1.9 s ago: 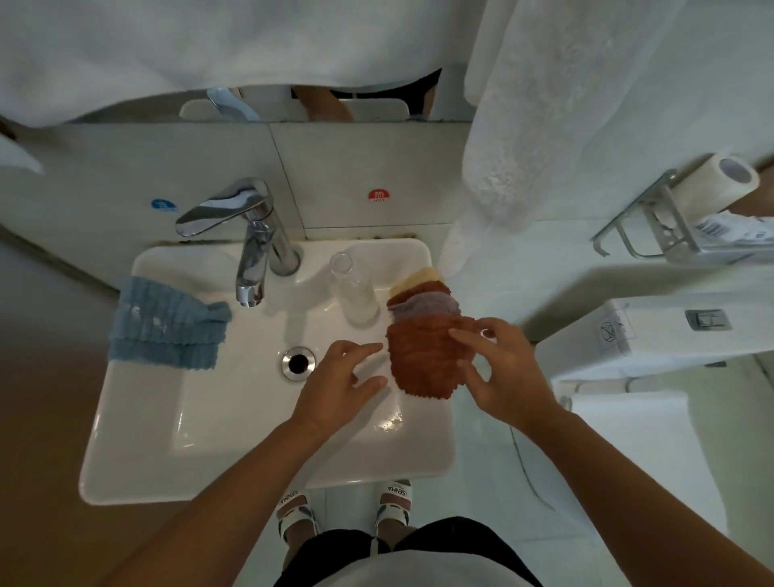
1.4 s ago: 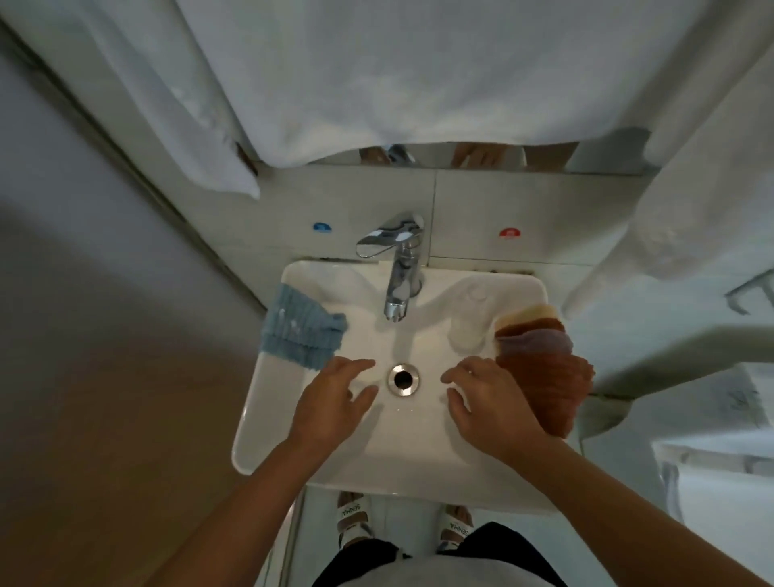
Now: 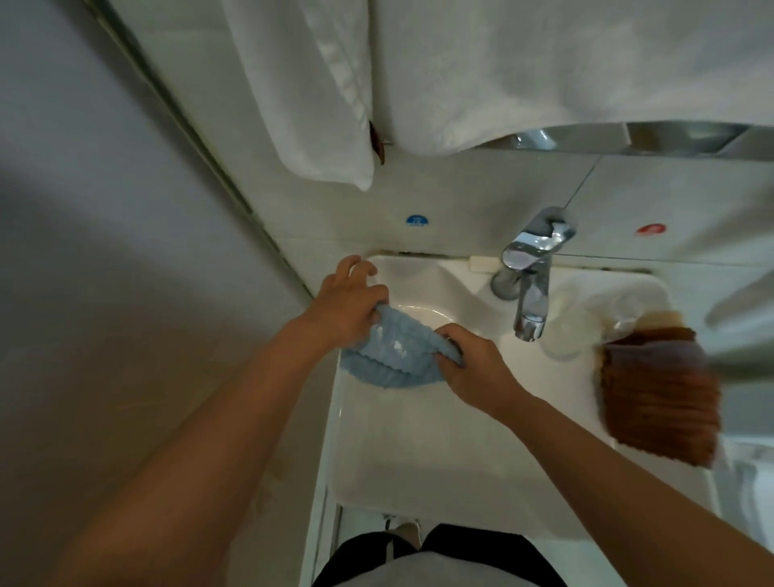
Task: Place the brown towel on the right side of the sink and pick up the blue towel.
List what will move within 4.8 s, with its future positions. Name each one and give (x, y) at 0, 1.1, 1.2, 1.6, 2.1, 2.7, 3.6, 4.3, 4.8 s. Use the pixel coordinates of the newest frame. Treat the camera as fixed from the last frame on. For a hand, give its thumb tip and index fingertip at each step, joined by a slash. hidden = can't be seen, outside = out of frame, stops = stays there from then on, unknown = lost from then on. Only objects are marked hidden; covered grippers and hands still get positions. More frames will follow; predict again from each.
blue towel: (398, 350) (510, 410) (505, 409) (511, 408) (491, 396) (493, 402) (498, 405) (485, 425) (504, 439)
chrome faucet lever: (539, 238) (539, 238) (539, 238) (539, 238) (539, 238) (539, 238) (532, 224) (525, 222) (525, 222)
left hand: (375, 317)/(384, 303) (457, 417)/(472, 401) (459, 406)/(467, 383) (458, 421)/(460, 405) (436, 394)/(452, 380) (481, 332)/(496, 323) (540, 295)/(531, 258) (446, 433)/(453, 426) (476, 452)/(470, 400)
right hand: (439, 352)/(434, 347) (565, 415)/(552, 399) (558, 419)/(548, 392) (562, 412)/(545, 380) (551, 419)/(533, 373) (557, 420)/(544, 401) (560, 402)/(552, 375) (520, 444)/(512, 433) (545, 461)/(535, 422)

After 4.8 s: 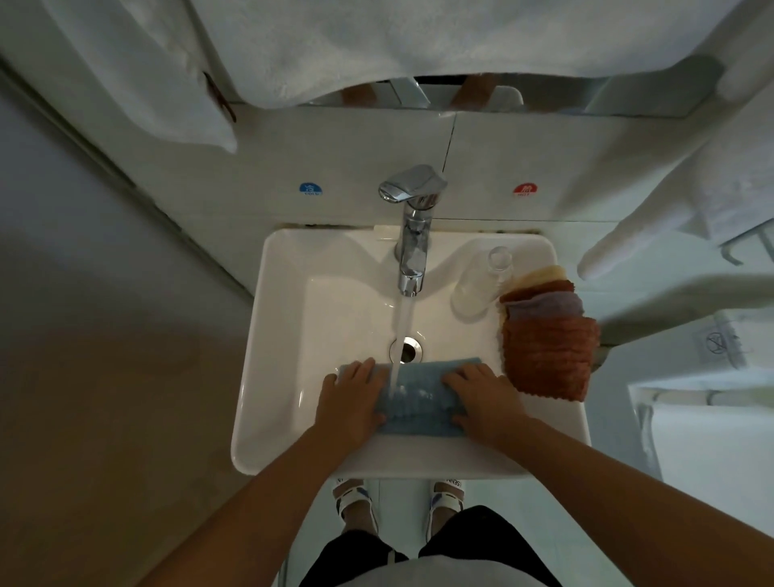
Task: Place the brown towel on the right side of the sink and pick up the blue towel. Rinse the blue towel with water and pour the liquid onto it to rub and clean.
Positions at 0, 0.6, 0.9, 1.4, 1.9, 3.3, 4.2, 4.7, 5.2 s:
blue towel: (414, 397) (393, 400) (399, 398) (399, 398) (405, 397) (401, 394) (370, 356) (378, 360) (389, 361)
clear plastic bottle: (481, 284) (481, 284) (481, 284) (481, 284) (481, 284) (491, 310) (491, 317) (504, 304) (513, 284)
left hand: (388, 412)/(383, 365) (357, 420)/(356, 366) (368, 333)/(362, 294) (365, 262)/(378, 190) (371, 396)/(360, 359) (368, 391)/(380, 362) (374, 373)/(379, 314) (381, 379)/(385, 308) (390, 371)/(393, 305)
right hand: (452, 414)/(445, 380) (424, 416)/(418, 378) (443, 397)/(437, 364) (444, 387)/(439, 358) (448, 389)/(442, 362) (461, 326)/(485, 292) (475, 339)/(462, 272) (506, 322)/(482, 254) (520, 303)/(492, 237)

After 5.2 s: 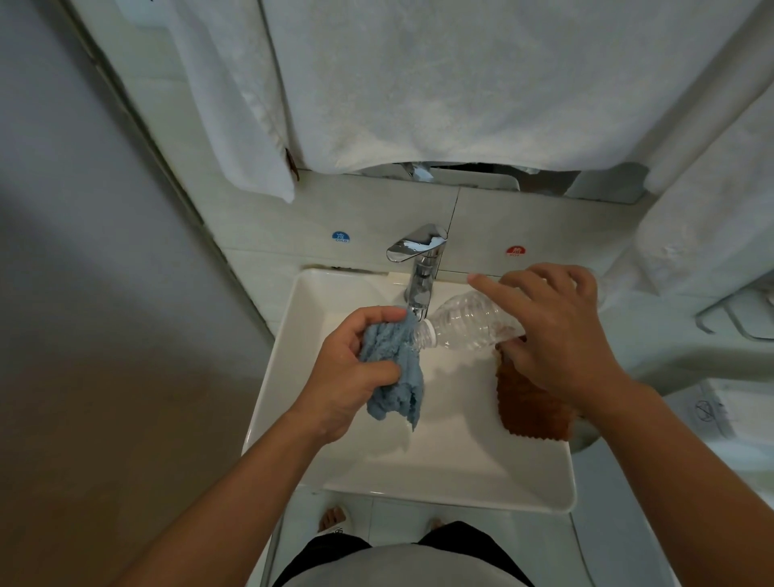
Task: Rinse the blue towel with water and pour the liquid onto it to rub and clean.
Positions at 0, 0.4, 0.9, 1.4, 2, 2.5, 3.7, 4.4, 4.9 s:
blue towel: (394, 368) (396, 373) (399, 368) (397, 361) (394, 346) (385, 347) (396, 359) (390, 374) (394, 364)
clear plastic bottle: (498, 316) (500, 315) (500, 315) (479, 329) (469, 343) (484, 328) (475, 320) stops
left hand: (394, 377)/(401, 321) (399, 382)/(406, 325) (401, 379)/(406, 321) (395, 370)/(400, 315) (393, 356)/(397, 308) (386, 360)/(391, 312) (374, 355)/(369, 318) (347, 338)/(355, 343) (368, 331)/(383, 338)
right hand: (505, 334)/(481, 276) (511, 334)/(485, 278) (509, 334)/(484, 278) (459, 349)/(473, 296) (452, 348)/(471, 321) (470, 335)/(493, 313) (435, 347)/(425, 335) (429, 347)/(430, 335) (434, 332)/(418, 338)

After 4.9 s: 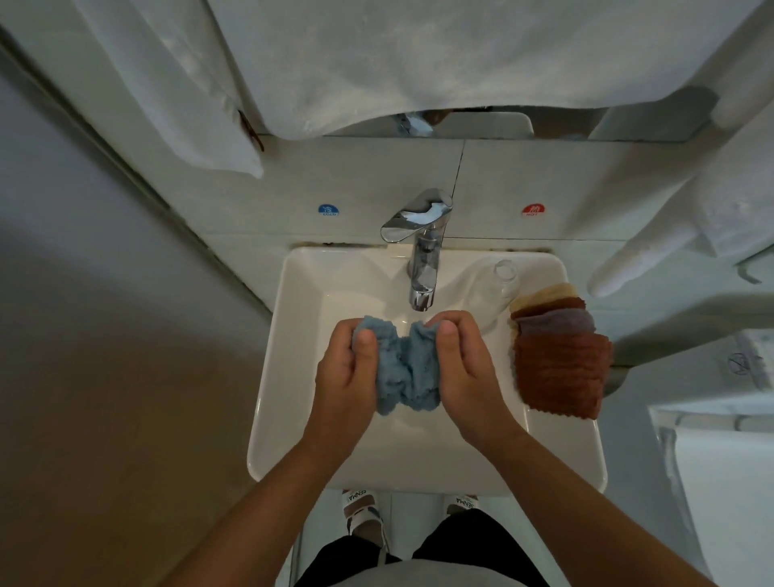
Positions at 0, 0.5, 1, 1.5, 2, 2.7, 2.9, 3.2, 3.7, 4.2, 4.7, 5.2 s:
blue towel: (399, 364) (390, 348) (411, 349) (417, 354) (401, 355) (428, 364) (414, 362) (430, 357) (432, 358) (442, 361) (434, 356) (425, 361)
left hand: (367, 329)/(385, 333) (365, 316)/(384, 332) (389, 305)/(404, 318) (398, 318)/(414, 334) (379, 326)/(392, 338) (399, 327)/(412, 342) (391, 321)/(404, 333) (405, 306)/(408, 309) (395, 323)/(411, 340) (413, 322)/(427, 334) (404, 313)/(419, 322) (396, 306)/(410, 317)
right hand: (443, 323)/(425, 329) (398, 332)/(394, 346) (422, 310)/(411, 325) (435, 305)/(421, 320) (414, 330)/(404, 350) (442, 325)/(427, 339) (427, 340)/(417, 357) (427, 334)/(438, 321) (449, 319)/(436, 331) (454, 318)/(440, 326) (442, 317)/(431, 328) (437, 325)/(423, 336)

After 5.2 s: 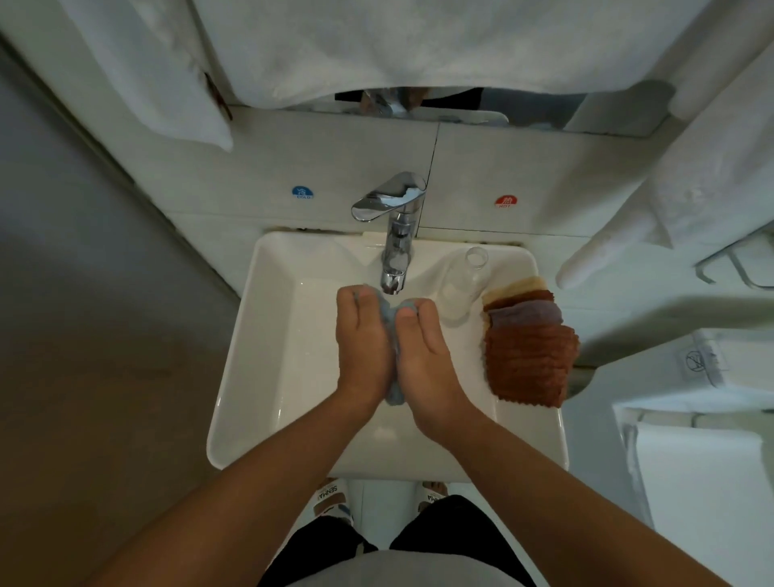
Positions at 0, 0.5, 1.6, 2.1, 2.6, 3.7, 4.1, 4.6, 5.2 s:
blue towel: (393, 344) (396, 340) (400, 329) (385, 339) (395, 351) (384, 341) (402, 343) (398, 359) (397, 350)
left hand: (366, 289)/(380, 300) (370, 293)/(379, 295) (393, 305)/(401, 312) (365, 290)/(381, 303) (383, 308)/(390, 311) (368, 317)/(379, 327) (379, 310)/(392, 323) (390, 302)/(403, 328) (391, 336)/(377, 330)
right hand: (406, 307)/(391, 318) (415, 326)/(425, 297) (409, 307)/(404, 301) (393, 306)/(389, 311) (401, 314)/(394, 324) (397, 318)/(388, 331) (412, 306)/(402, 317) (404, 308)/(399, 317) (434, 330)/(415, 335)

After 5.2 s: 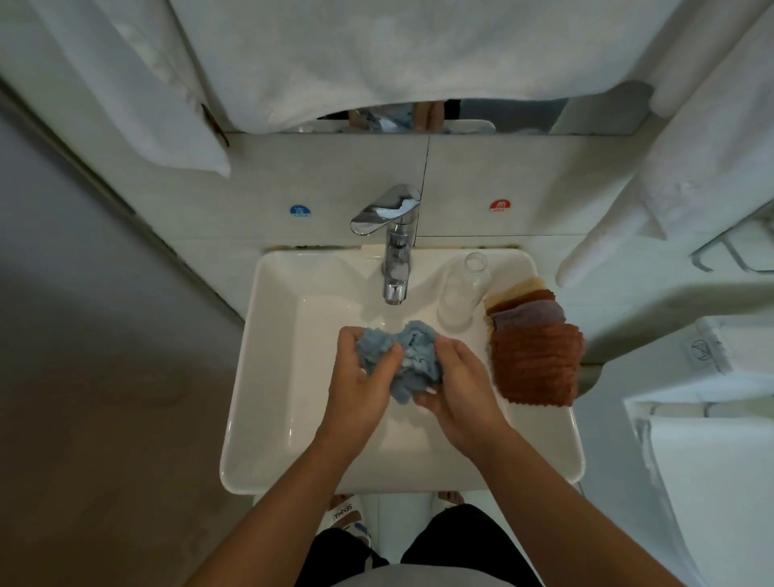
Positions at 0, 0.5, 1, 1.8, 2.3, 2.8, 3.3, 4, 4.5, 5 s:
blue towel: (404, 358) (405, 352) (404, 340) (417, 364) (405, 365) (389, 365) (394, 346) (413, 358) (391, 348) (392, 353)
left hand: (397, 345)/(382, 340) (393, 319)/(404, 349) (381, 322)/(377, 313) (396, 327)/(413, 347) (388, 324)/(396, 342) (369, 321)/(372, 339) (376, 331)/(373, 331) (400, 335)/(408, 356) (374, 325)/(375, 343) (372, 324)/(378, 344)
right hand: (439, 336)/(421, 342) (413, 313)/(403, 319) (428, 310)/(413, 319) (420, 301)/(417, 323) (406, 310)/(408, 334) (391, 320)/(392, 344) (412, 329)/(407, 308) (416, 318)/(412, 329) (404, 325)/(397, 351) (399, 329)/(394, 357)

